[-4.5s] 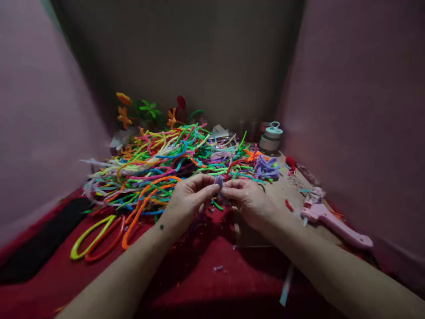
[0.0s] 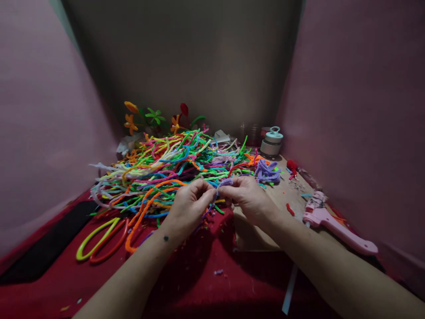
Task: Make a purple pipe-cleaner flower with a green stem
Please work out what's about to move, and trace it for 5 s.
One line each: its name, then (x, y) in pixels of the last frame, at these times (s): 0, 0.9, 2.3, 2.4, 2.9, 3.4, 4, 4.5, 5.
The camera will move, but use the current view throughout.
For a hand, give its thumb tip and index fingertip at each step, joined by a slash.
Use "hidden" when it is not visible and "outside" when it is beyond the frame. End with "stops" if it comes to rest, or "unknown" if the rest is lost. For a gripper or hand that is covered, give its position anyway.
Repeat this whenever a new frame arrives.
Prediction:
purple pipe-cleaner petal: (223, 184) (225, 183) (224, 181) (223, 182) (221, 185) (220, 186) (242, 161) (273, 164) (269, 165)
left hand: (216, 190)/(214, 198) (220, 193)/(217, 203) (220, 191)/(219, 208) (220, 192)/(219, 208) (224, 192)/(220, 210) (222, 192)/(218, 201) (241, 166)/(237, 174) (265, 173)/(266, 176) (261, 177)/(262, 179)
right hand: (221, 192)/(223, 198) (218, 189)/(220, 193) (219, 184)/(219, 191) (222, 180)/(223, 192) (222, 183)/(222, 199) (223, 182)/(216, 185) (211, 217)/(218, 225) (206, 223)/(201, 220) unknown

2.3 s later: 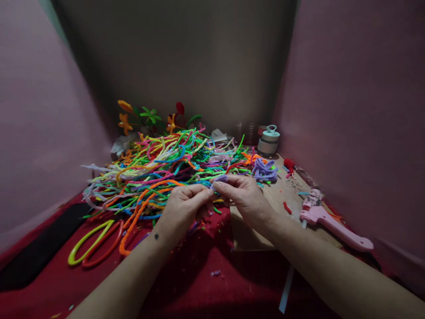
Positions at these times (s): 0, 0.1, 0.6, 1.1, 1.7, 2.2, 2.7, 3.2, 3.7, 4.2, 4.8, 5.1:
purple pipe-cleaner petal: (220, 181) (219, 182) (217, 185) (215, 186) (238, 160) (269, 163) (266, 164) (265, 166) (268, 172) (268, 177) hidden hidden
left hand: (215, 191)/(215, 209) (215, 192)/(215, 209) (220, 192)/(216, 210) (218, 191)/(214, 201) (237, 165)/(233, 173) (262, 172)/(263, 175) (258, 176)/(259, 178) (258, 173)/(257, 174) (261, 178)/(263, 180) (259, 178)/(266, 181) (253, 160)/(258, 160) (253, 161)/(256, 160)
right hand: (214, 184)/(215, 191) (217, 180)/(219, 192) (218, 183)/(218, 199) (219, 181)/(212, 185) (207, 217)/(214, 226) (203, 224)/(197, 221) unknown

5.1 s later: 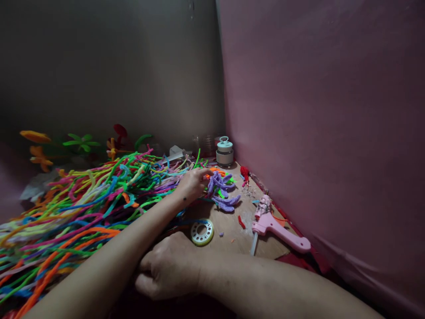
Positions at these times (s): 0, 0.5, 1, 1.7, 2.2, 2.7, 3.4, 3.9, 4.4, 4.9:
small bunch of purple petals: (216, 181) (224, 179) (226, 180) (217, 158) (212, 164) (209, 166) (209, 167) (209, 168) (206, 164) (213, 165)
left hand: (208, 179)/(213, 176) (217, 182)/(220, 182) (216, 180)/(221, 181) (215, 169)/(216, 168) (215, 175)/(211, 180) (213, 178)/(210, 179) (213, 179)/(207, 179) (214, 180)/(207, 180) (208, 175)/(208, 175) (213, 175)/(210, 178)
right hand: (134, 282)/(143, 278) (143, 273)/(146, 269) (142, 274)/(145, 270) (136, 275)/(148, 273) (137, 279)/(143, 274) (137, 276)/(144, 274) (138, 275)/(145, 272) (137, 276)/(146, 275) (135, 276)/(147, 276) (134, 278)/(144, 274)

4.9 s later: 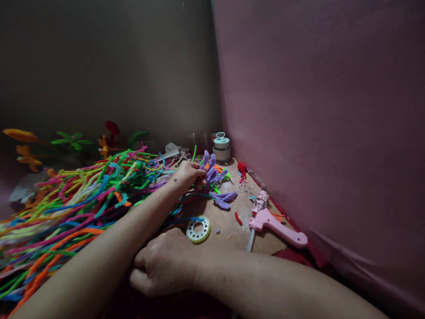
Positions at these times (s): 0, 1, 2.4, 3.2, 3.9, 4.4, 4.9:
small bunch of purple petals: (209, 161) (214, 176) hidden hidden hidden hidden hidden
pile of colorful pipe cleaners: (87, 199) (87, 199) (109, 194) (109, 201) stops
left hand: (209, 172)/(206, 175) (208, 176)/(213, 173) (119, 216)/(127, 189) (158, 308)/(170, 272) (252, 297)/(251, 286) (192, 275)/(198, 298) (147, 299)/(162, 294)
right hand: (127, 279)/(138, 274) (128, 288)/(135, 285) (170, 193)/(169, 196) (183, 170)/(176, 172) (179, 175)/(173, 177) unknown

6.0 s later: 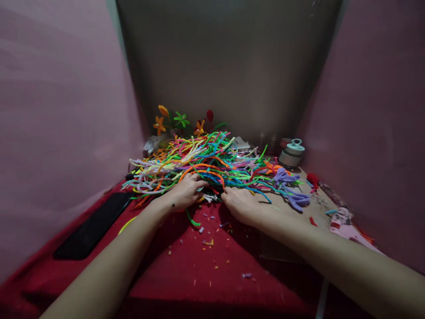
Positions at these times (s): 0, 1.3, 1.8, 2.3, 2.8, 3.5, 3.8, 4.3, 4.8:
left hand: (204, 194)/(213, 188) (199, 205)/(209, 194) (202, 196)/(203, 197) (201, 193)/(202, 196) (200, 205)/(198, 205) (197, 199)/(202, 198) (199, 195)/(199, 196) (199, 196)/(200, 196) (198, 203)/(201, 198)
right hand: (229, 201)/(225, 202) (231, 207)/(231, 212) (231, 213)/(230, 217) (223, 204)/(224, 209) (224, 203)/(221, 205) (222, 205)/(221, 211) (222, 203)/(225, 211) (225, 203)/(228, 211) (226, 208)/(234, 216)

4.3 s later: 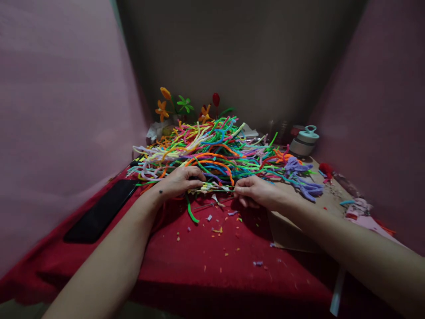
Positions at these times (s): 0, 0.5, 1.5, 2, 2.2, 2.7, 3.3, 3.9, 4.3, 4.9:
thin green stem with pale stamens: (214, 188) (215, 193) (223, 166) (242, 162) (241, 165) (241, 171) (239, 170) (238, 168) (238, 172) (238, 171)
left hand: (206, 184)/(206, 184) (205, 190)/(208, 186) (224, 161)/(227, 167) (249, 157)/(251, 166) (248, 160)/(252, 169) (250, 166)/(250, 172) (245, 164)/(245, 170) (244, 159)/(247, 162) (244, 158)/(245, 160) (248, 165)/(246, 168)
right hand: (234, 191)/(237, 198) (235, 196)/(243, 204) (243, 186)/(244, 193) (249, 176)/(250, 190) (247, 179)/(250, 193) (244, 185)/(253, 198) (244, 185)/(245, 200) (246, 187)/(243, 197) stops

